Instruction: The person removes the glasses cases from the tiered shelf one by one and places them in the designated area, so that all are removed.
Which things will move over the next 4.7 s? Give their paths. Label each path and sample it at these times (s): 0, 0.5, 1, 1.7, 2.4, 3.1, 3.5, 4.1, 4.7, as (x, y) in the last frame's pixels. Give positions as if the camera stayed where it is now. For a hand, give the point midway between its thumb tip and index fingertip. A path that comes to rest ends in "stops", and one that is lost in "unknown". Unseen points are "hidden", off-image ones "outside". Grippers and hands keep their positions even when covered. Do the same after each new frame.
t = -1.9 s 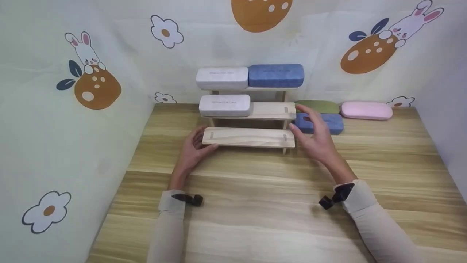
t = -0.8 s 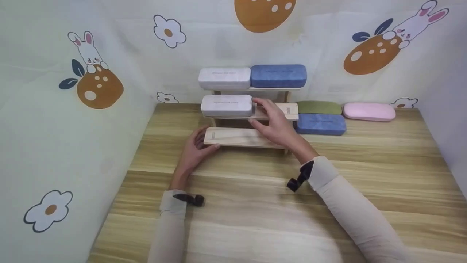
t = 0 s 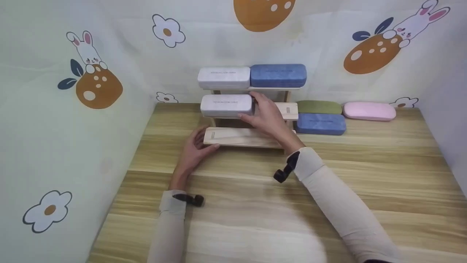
white glasses case: (227, 105) (227, 105) (230, 105) (239, 104) (259, 107) (280, 110) (294, 112) (318, 116) (342, 120)
right hand: (241, 105) (240, 107) (244, 105) (254, 107) (275, 112) (297, 114) (312, 116) (336, 119) (360, 125)

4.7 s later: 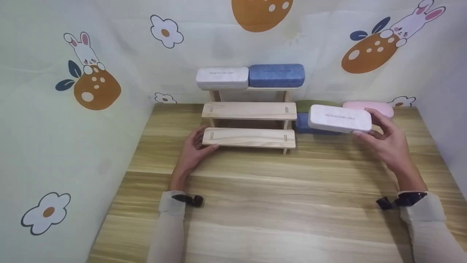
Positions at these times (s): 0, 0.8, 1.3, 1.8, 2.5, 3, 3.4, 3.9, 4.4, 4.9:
white glasses case: (340, 119) (360, 123) (372, 125) (375, 130) (372, 126) stops
right hand: (358, 124) (379, 128) (390, 130) (392, 134) (390, 128) (389, 127) (391, 127) (388, 123) (370, 117) (345, 114)

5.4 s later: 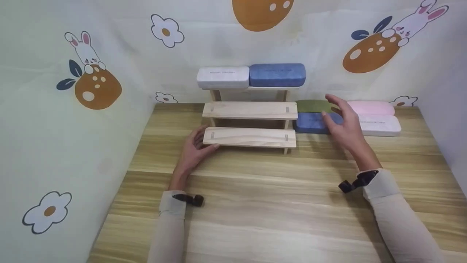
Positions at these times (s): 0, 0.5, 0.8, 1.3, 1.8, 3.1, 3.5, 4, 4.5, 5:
blue glasses case: (277, 75) (277, 75) (277, 75) (278, 74) (278, 75) (303, 89) (312, 98) (321, 109) (329, 117) (330, 131)
right hand: (321, 106) (304, 95) (301, 86) (295, 76) (293, 75) (319, 97) (329, 107) (338, 116) (346, 122) (347, 134)

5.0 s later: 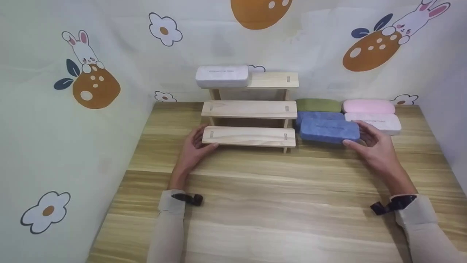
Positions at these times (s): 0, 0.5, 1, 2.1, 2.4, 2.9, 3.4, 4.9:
blue glasses case: (330, 130) (325, 139) stops
right hand: (347, 133) (341, 139) (338, 142) (339, 141) (339, 141) (338, 141) (347, 123) (255, 87)

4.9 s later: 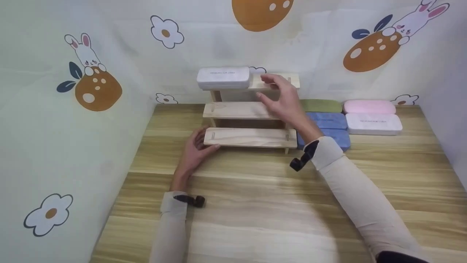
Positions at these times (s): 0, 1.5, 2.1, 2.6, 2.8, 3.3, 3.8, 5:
white glasses case: (223, 78) (224, 78) (234, 78) (242, 78) (245, 87) (265, 106) (287, 118) (331, 123)
right hand: (257, 88) (237, 82) (247, 80) (261, 82) (264, 90) (283, 108) (305, 120) (351, 127)

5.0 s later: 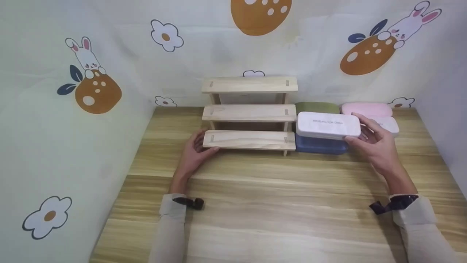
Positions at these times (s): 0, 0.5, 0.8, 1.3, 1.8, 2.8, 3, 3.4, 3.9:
white glasses case: (328, 126) (345, 130) (353, 132) (365, 132) (374, 135) (379, 144) (377, 143) stops
right hand: (349, 130) (365, 134) (373, 138) (385, 139) (397, 141) (400, 147) (398, 145) (394, 147) (393, 146)

